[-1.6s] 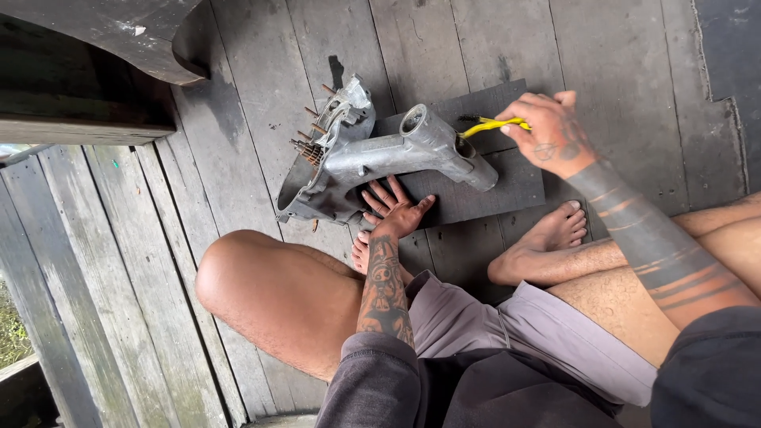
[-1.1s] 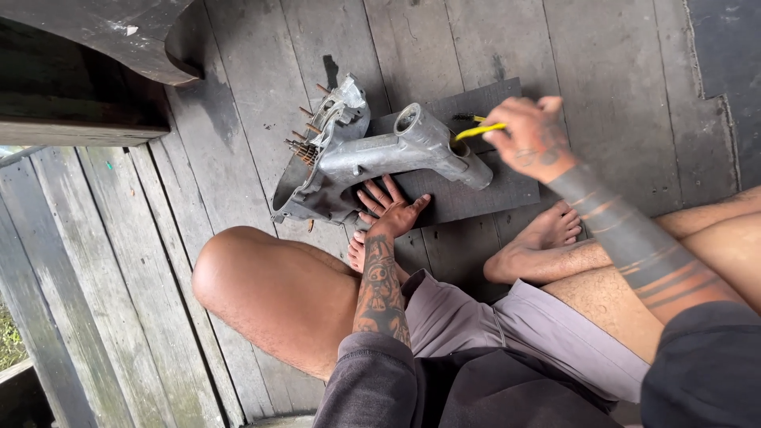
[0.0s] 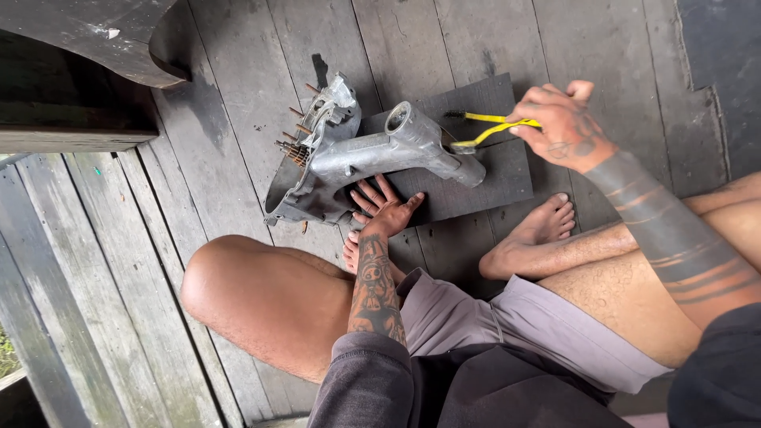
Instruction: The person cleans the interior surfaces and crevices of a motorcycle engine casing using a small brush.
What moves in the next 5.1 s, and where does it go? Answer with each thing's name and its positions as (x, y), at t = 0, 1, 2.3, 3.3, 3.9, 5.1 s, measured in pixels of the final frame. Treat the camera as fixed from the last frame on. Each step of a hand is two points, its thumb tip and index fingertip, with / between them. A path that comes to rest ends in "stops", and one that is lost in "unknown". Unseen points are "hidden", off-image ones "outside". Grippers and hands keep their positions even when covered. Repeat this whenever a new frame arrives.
small yellow-handled wire brush: (502, 126) (467, 133) (493, 122) (509, 111) (473, 119) (488, 129)
right hand: (509, 130)/(513, 127) (471, 128)/(471, 125) (506, 123)/(507, 124) (514, 107)/(514, 113) (474, 116)/(479, 120) (497, 125)/(493, 133)

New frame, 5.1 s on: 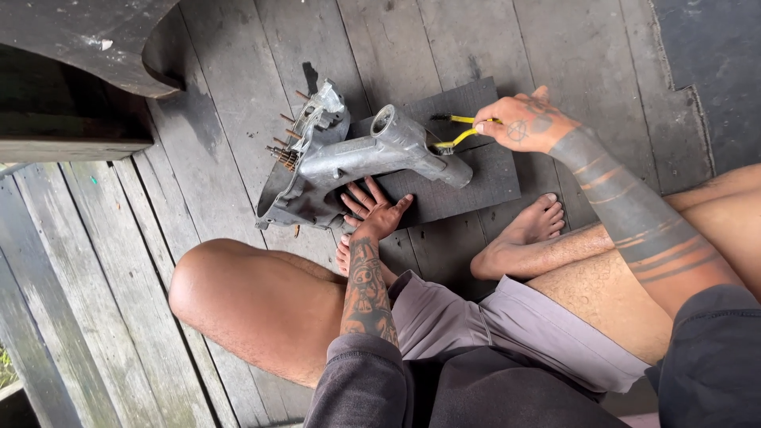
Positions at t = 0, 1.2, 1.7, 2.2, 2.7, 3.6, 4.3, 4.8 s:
small yellow-handled wire brush: (477, 128) (481, 135) (460, 117) (471, 128) (467, 127) (501, 103) (461, 120) (468, 109)
right hand: (484, 124)/(482, 132) (491, 129)/(485, 134) (466, 112)/(463, 114) (481, 125)/(475, 131) (480, 120)/(476, 127) (488, 107)/(498, 105) (456, 125)/(463, 121) (464, 114)/(472, 109)

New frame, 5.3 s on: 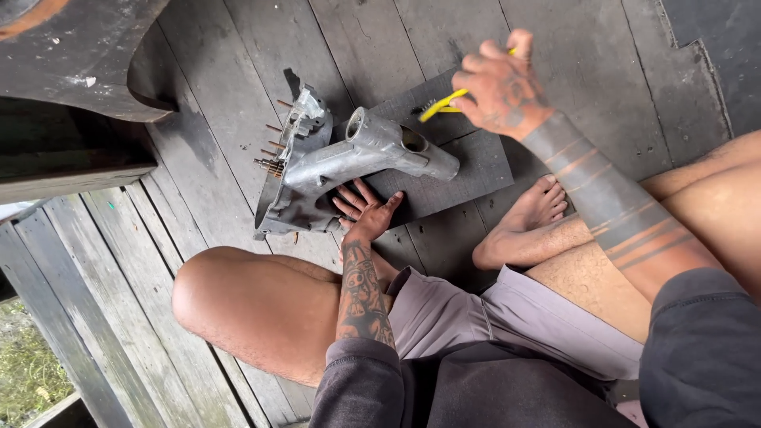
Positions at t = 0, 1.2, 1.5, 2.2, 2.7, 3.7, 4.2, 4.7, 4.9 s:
small yellow-handled wire brush: (459, 93) (441, 114) (441, 112) (436, 111) (451, 89) (436, 116) (432, 126) (438, 140) (441, 140)
right hand: (449, 101)/(460, 98) (438, 118)/(447, 114) (435, 118)/(445, 115) (432, 120)/(441, 114) (439, 105)/(451, 98) (431, 128)/(437, 123) (434, 131)/(442, 126) (425, 144)/(422, 136) (429, 145)/(426, 136)

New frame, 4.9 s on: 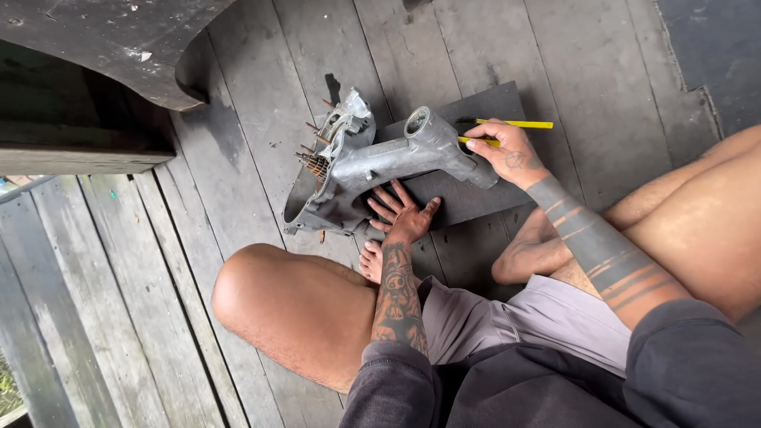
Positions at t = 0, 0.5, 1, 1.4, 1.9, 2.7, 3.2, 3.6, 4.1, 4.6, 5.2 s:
small yellow-handled wire brush: (480, 141) (487, 139) (507, 119) (494, 129) (525, 112) (501, 120) (529, 101) (492, 108) (505, 115) (553, 83) (479, 133)
right hand: (469, 146)/(466, 138) (487, 144)/(487, 141) (507, 126)/(508, 118) (485, 135)/(488, 126) (527, 117)/(530, 118) (519, 114)/(524, 116) (537, 100)/(538, 102) (508, 99)/(510, 106) (514, 110)/(519, 113) (560, 83)/(564, 83) (490, 135)/(484, 134)

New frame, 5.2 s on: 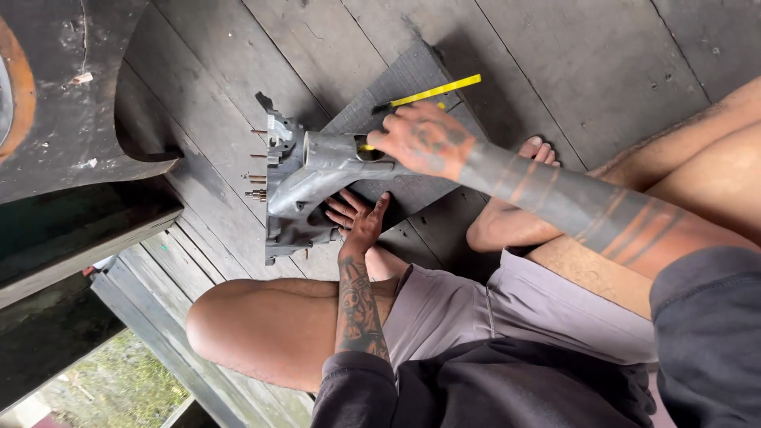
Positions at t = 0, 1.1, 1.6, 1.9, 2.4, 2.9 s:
small yellow-handled wire brush: (378, 145) (374, 145) (363, 153) (367, 145) stops
left hand: (386, 193)/(341, 194) (376, 202)/(325, 198) (368, 196)/(325, 199) stops
right hand: (390, 145)/(385, 144) (372, 143)/(385, 143) (368, 150)/(381, 155) (373, 137)/(389, 144) (372, 141)/(378, 143) (377, 145)/(385, 146)

